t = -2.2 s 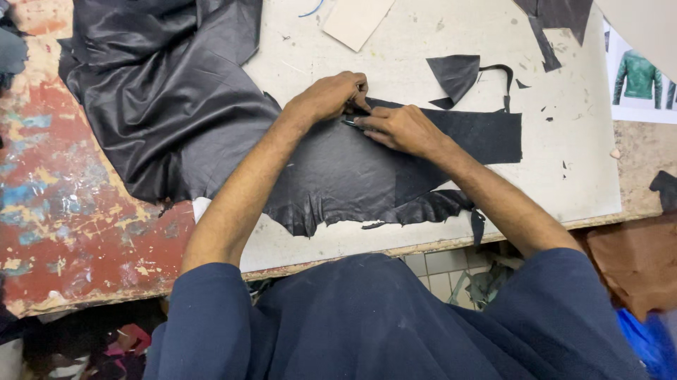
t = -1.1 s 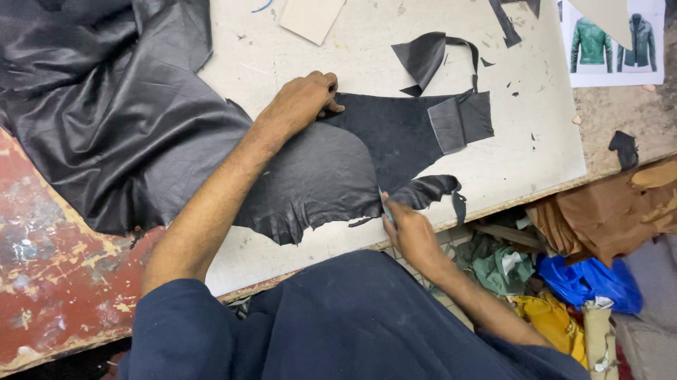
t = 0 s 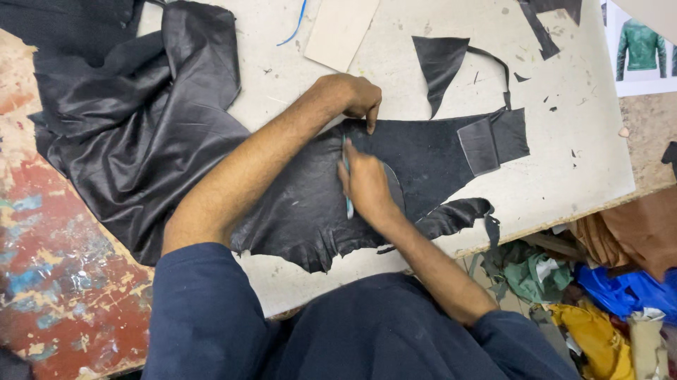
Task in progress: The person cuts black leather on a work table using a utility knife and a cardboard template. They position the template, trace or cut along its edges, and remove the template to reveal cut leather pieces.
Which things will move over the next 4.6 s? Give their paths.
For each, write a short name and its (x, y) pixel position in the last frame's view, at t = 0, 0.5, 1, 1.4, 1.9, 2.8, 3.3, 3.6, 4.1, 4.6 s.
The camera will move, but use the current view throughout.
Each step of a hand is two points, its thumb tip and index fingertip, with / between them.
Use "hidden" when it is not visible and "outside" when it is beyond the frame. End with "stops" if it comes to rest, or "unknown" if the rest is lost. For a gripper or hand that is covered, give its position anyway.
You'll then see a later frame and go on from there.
teal utility knife: (348, 182) (554, 147) (572, 180) stops
shaped black leather panel: (434, 156) (442, 167) (514, 217) outside outside outside (673, 102) (637, 129) (507, 135) outside
left hand: (360, 127)/(371, 133) (365, 143)/(359, 123) (469, 228)/(478, 220) outside outside outside (642, 209)/(652, 201) (624, 234)/(635, 228) (458, 247)/(454, 235) (440, 230)/(447, 202)
right hand: (340, 167)/(346, 142) (554, 161)/(568, 150) (505, 180)/(479, 156) outside outside outside (675, 100)/(664, 74) (650, 116)/(617, 95) (511, 120)/(490, 100) outside

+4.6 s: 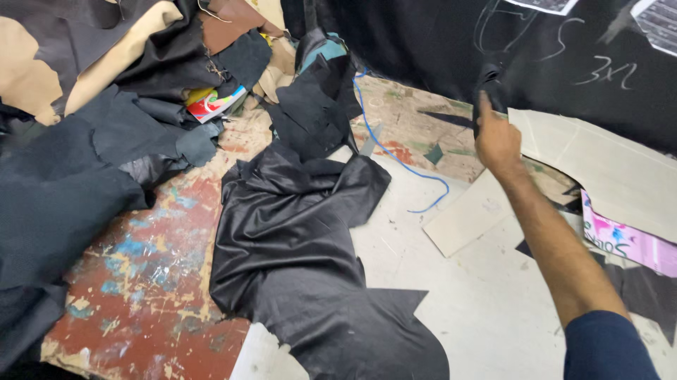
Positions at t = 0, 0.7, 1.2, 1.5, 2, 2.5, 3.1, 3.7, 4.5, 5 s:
large black leather hide: (307, 274) (307, 274) (307, 274) (307, 274) (307, 274) (307, 274) (303, 261) (294, 274) (344, 344) (358, 362)
shaped black leather panel: (489, 93) (443, 142) (484, 182) (485, 189) (431, 182) (532, 87) (446, 154) stops
stack of matte black leather panels: (312, 116) (309, 120) (335, 99) (299, 102) (329, 91) (497, 105) (420, 139) stops
left hand: outside (286, 108)/(267, 120) (321, 132)/(323, 112) (281, 90)/(263, 90) (416, 103)/(425, 98) (348, 275)/(359, 250) (275, 291)/(263, 272) (314, 300)/(318, 282) outside outside
right hand: (483, 131)/(483, 98) (460, 140)/(453, 133) (509, 179)/(504, 177) (513, 185)/(505, 183) (465, 164)/(443, 166) (520, 82)/(538, 52) (459, 184)/(459, 154) outside outside outside

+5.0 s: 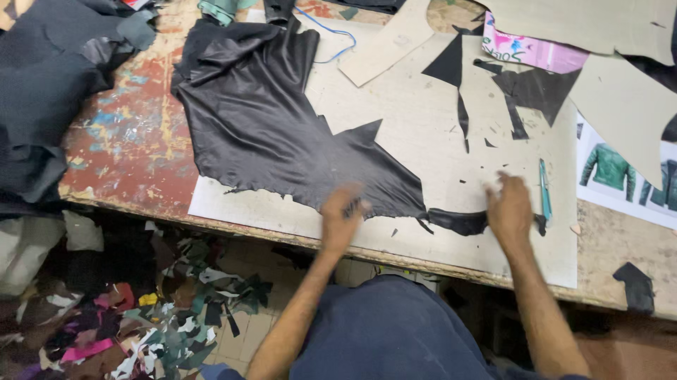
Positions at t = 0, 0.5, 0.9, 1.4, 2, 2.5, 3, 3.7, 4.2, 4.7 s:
teal utility knife: (545, 190) (545, 190) (545, 190) (545, 190) (545, 190) (525, 170) (526, 179) (368, 200) (485, 189) (318, 72)
large black leather hide: (286, 132) (288, 140) (273, 197) (253, 189) (245, 169) (259, 169) (259, 169) (259, 169) (259, 169) (274, 184)
ragged black leather strip: hidden hidden (298, 77) (281, 66) (323, 112) (428, 180) (428, 180) (428, 180) (428, 199) (354, 140)
left hand: (368, 207)/(361, 191) (223, 173)/(217, 172) (187, 275)/(231, 256) (228, 272)/(222, 262) (321, 165)/(311, 140) (327, 161)/(313, 137) (329, 158)/(318, 140) (328, 157)/(319, 139) (311, 178)/(311, 164) (223, 239)/(233, 238)
right hand: (486, 189)/(499, 175) (429, 214)/(419, 207) (391, 199)/(388, 186) (290, 134)/(283, 114) (358, 162)/(369, 149) (528, 177)/(528, 166) (525, 184)/(533, 183) (373, 224)/(372, 191) (469, 202)/(485, 189) (322, 88)/(331, 90)

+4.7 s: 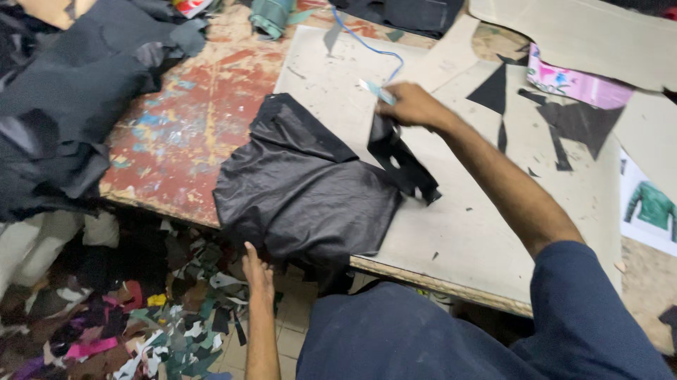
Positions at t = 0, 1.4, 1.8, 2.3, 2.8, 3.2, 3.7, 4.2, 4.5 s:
teal utility knife: (379, 93) (570, 225) (532, 245) (551, 250) (611, 275) (610, 266) (612, 281) stops
large black leather hide: (307, 195) (325, 145) (369, 161) (362, 163) (369, 170) stops
triangular black leather scrap with thin tail: (490, 92) (490, 92) (490, 92) (490, 92) (490, 92) (490, 92) (490, 92) (490, 92) (536, 115)
ragged black leather strip: (402, 160) hidden (241, 41) stops
right hand: (374, 107)/(382, 110) (548, 210)/(555, 202) (517, 242)/(541, 240) (549, 241)/(552, 225) (624, 287)/(632, 273) (625, 274)/(647, 257) (441, 233)/(440, 189) (517, 137)/(525, 126) (601, 127)/(603, 127)

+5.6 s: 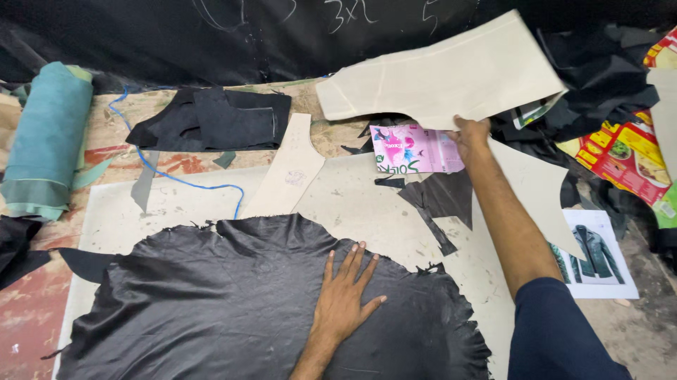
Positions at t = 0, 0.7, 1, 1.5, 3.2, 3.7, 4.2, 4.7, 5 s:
large beige cardboard template: (444, 79) (626, 136) (672, 145) outside outside outside hidden hidden hidden
large pink Solero cardboard template with beige back: (666, 116) (666, 116) (666, 116) (666, 116) outside outside (258, 295) (248, 308) (246, 274)
left hand: (386, 300)/(375, 255) (397, 296)/(394, 254) (391, 292)/(393, 253) (462, 316)/(452, 280) (584, 370)/(566, 336) outside/(531, 332) (271, 378)/(249, 349) (253, 364)/(237, 341) (249, 343)/(236, 321)
right hand: (457, 119)/(471, 110) (618, 186)/(635, 178) (643, 192)/(654, 184) outside outside outside outside outside outside

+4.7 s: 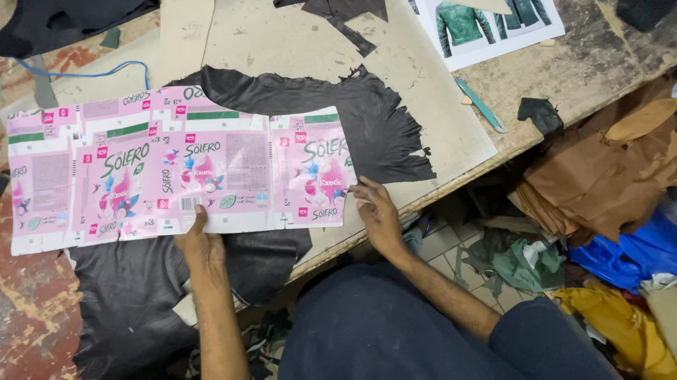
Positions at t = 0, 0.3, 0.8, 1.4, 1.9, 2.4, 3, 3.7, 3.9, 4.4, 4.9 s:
large pink Solero cardboard template with beige back: (180, 169) (183, 154) (193, 128) (188, 126) (183, 124) (184, 126) (187, 122) (186, 123) (188, 125) (190, 133) (181, 130)
left hand: (203, 209)/(184, 198) (189, 192)/(171, 180) (198, 171)/(180, 157) (197, 172)/(181, 161) (196, 168)/(179, 156) (199, 168)/(183, 157) (202, 165)/(188, 155) (204, 167)/(186, 154) (203, 169)/(184, 156) (202, 173)/(174, 164) (325, 162)/(319, 131)
right hand: (360, 208)/(352, 189) (362, 200)/(352, 183) (356, 200)/(345, 183) (359, 203)/(341, 184) (353, 194)/(339, 179) (343, 195)/(338, 181) (339, 196)/(340, 183) (336, 196)/(344, 185) (336, 196)/(345, 182) (337, 199)/(335, 166) (338, 200)/(333, 167)

